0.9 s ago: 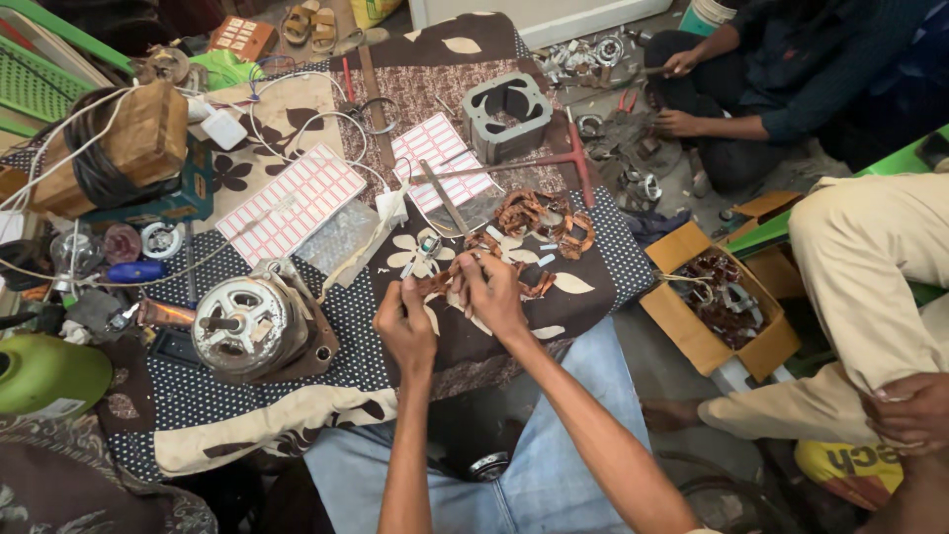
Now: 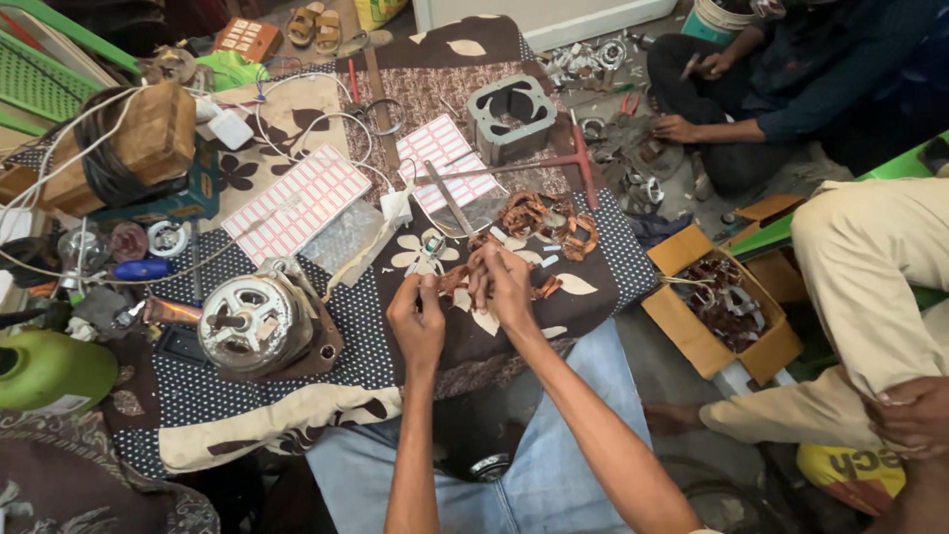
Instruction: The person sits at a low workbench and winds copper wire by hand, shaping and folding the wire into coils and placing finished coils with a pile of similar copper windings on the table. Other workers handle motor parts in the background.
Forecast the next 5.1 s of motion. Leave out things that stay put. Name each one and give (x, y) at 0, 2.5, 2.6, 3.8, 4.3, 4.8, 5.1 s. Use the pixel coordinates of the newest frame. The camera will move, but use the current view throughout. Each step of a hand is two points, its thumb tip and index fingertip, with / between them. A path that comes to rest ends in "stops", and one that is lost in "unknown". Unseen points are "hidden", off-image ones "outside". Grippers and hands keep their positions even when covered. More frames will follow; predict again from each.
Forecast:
right hand: (494, 244)/(472, 267) (576, 257)/(559, 260) (563, 257)/(546, 258) (480, 252)/(476, 275) (446, 290)/(453, 278) (447, 305)/(453, 295) (440, 306)/(443, 294)

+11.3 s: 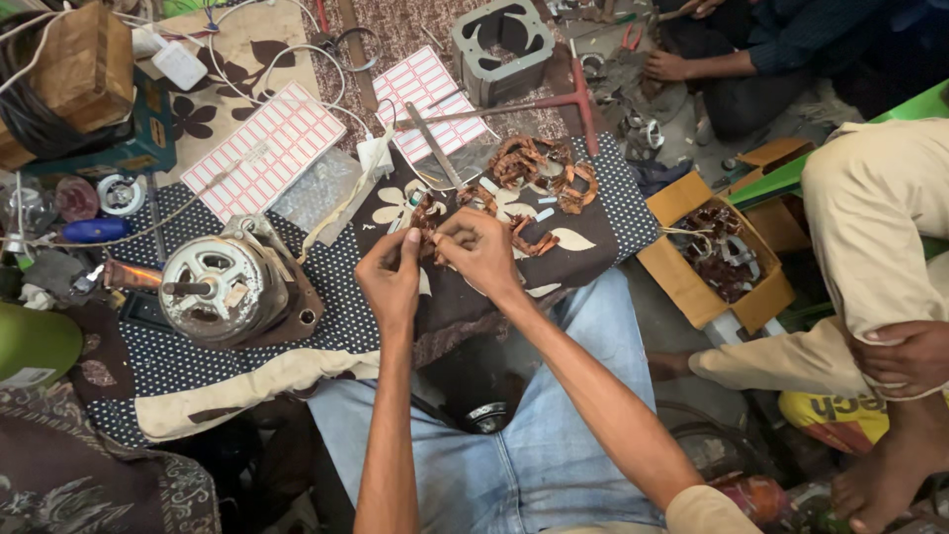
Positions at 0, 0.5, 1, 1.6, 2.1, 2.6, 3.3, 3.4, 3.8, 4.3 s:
copper wire bundle: (427, 228) (443, 232) (440, 243) (457, 237) (453, 238) (452, 245) (442, 252) (445, 249) (447, 254) (454, 260)
left hand: (415, 234)/(416, 231) (438, 241)/(435, 238) (432, 248)/(439, 255) (464, 257)/(456, 253) (461, 251)/(457, 257) (452, 249)/(457, 258) (437, 248)/(448, 265) (441, 247)/(451, 261) (437, 253)/(466, 277) (453, 262)/(457, 290)
right hand: (438, 236)/(440, 238) (441, 223)/(441, 228) (439, 234)/(436, 234) (463, 213)/(454, 223) (461, 214)/(457, 213) (456, 222)/(444, 228) (453, 218)/(423, 220) (453, 217)/(426, 220) (460, 223)/(424, 207) (468, 223)/(431, 238)

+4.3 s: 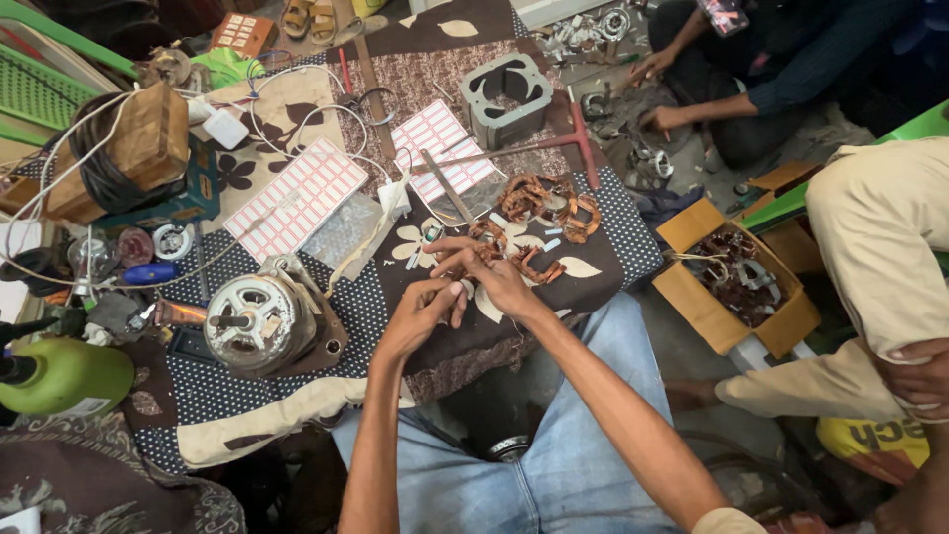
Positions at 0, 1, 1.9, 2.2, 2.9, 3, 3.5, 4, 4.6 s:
copper wire bundle: (458, 285) (468, 285) (468, 289) (472, 288) (453, 302) (453, 302) (389, 299) (375, 308) (398, 302)
left hand: (458, 286)/(462, 310) (475, 296)/(491, 312) (472, 301)/(462, 301) (469, 299)/(476, 305) (404, 305)/(406, 297) (390, 309)/(398, 302) (349, 331)/(372, 329) (362, 330)/(372, 331) (377, 323)/(352, 318)
right hand: (467, 251)/(437, 266) (498, 248)/(462, 282) (481, 260)/(455, 291) (485, 255)/(462, 286) (534, 229)/(500, 245) (516, 229)/(492, 243) (395, 327)/(373, 293) (386, 353)/(366, 315) (489, 315)/(474, 305)

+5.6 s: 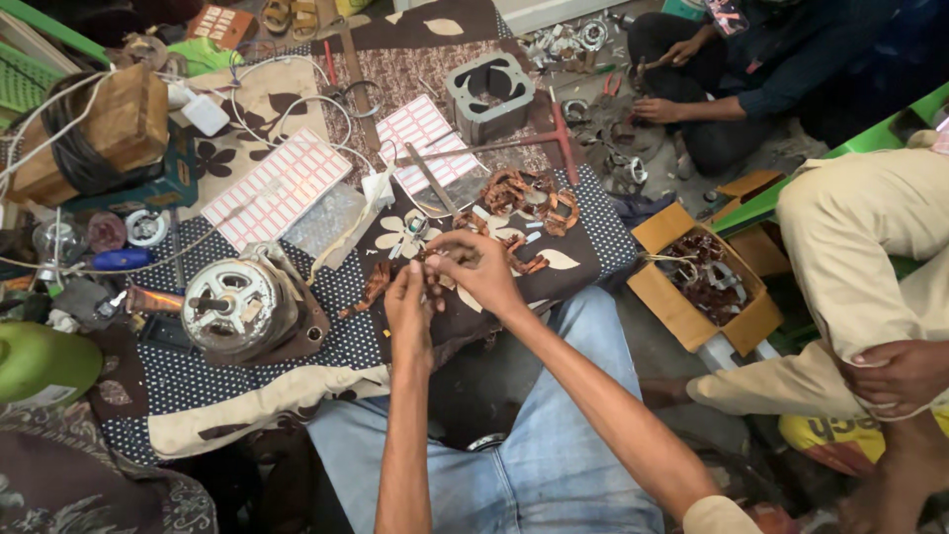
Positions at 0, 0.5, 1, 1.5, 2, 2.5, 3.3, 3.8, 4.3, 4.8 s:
small copper wire bundle: (433, 282) (421, 282) (434, 277) (461, 272) (465, 255) (461, 263) (454, 267) (442, 265) (445, 269) (447, 257)
left hand: (415, 265)/(432, 266) (405, 274)/(421, 279) (421, 269)/(438, 282) (455, 262)/(465, 272) (471, 270)/(473, 263) (451, 263)/(467, 274) (445, 274)/(442, 273) (436, 274)/(432, 271) (429, 273)/(430, 286) (427, 273)/(427, 279)
right hand: (433, 261)/(431, 248) (418, 260)/(406, 265) (431, 251)/(421, 261) (464, 239)/(451, 238) (469, 233)/(457, 248) (463, 234)/(448, 243) (449, 235)/(450, 263) (441, 244)/(438, 261) (448, 246)/(443, 260) (455, 238)/(438, 253)

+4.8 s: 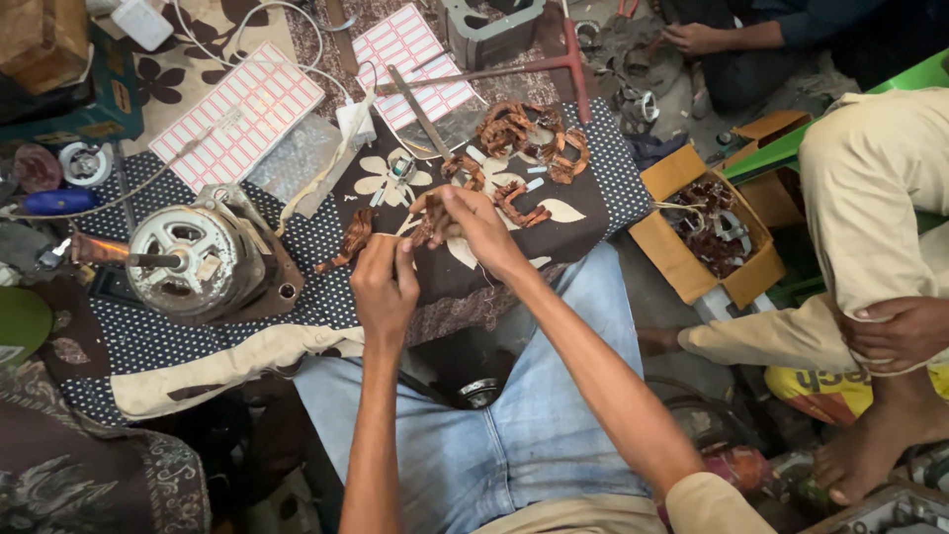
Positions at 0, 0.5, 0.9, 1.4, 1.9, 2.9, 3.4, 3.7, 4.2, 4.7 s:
small copper wire bundle: (430, 220) (438, 217) (434, 218) (438, 222) (454, 199) (436, 212) (431, 215) (417, 224) hidden hidden
left hand: (404, 241)/(404, 248) (421, 238)/(415, 237) (427, 236)/(418, 238) (422, 218)/(441, 244) (444, 213)/(438, 212) (422, 221)/(424, 225) (419, 222)/(417, 221) (401, 232)/(401, 231) (313, 263)/(303, 252) (405, 238)/(395, 213)
right hand: (441, 194)/(419, 213) (433, 203)/(421, 206) (440, 191)/(423, 205) (449, 199)/(435, 194) (461, 172)/(440, 180) (443, 180)/(430, 205) (436, 185)/(431, 203) (427, 204)/(418, 201) (459, 205)/(422, 215) (539, 188)/(524, 181)

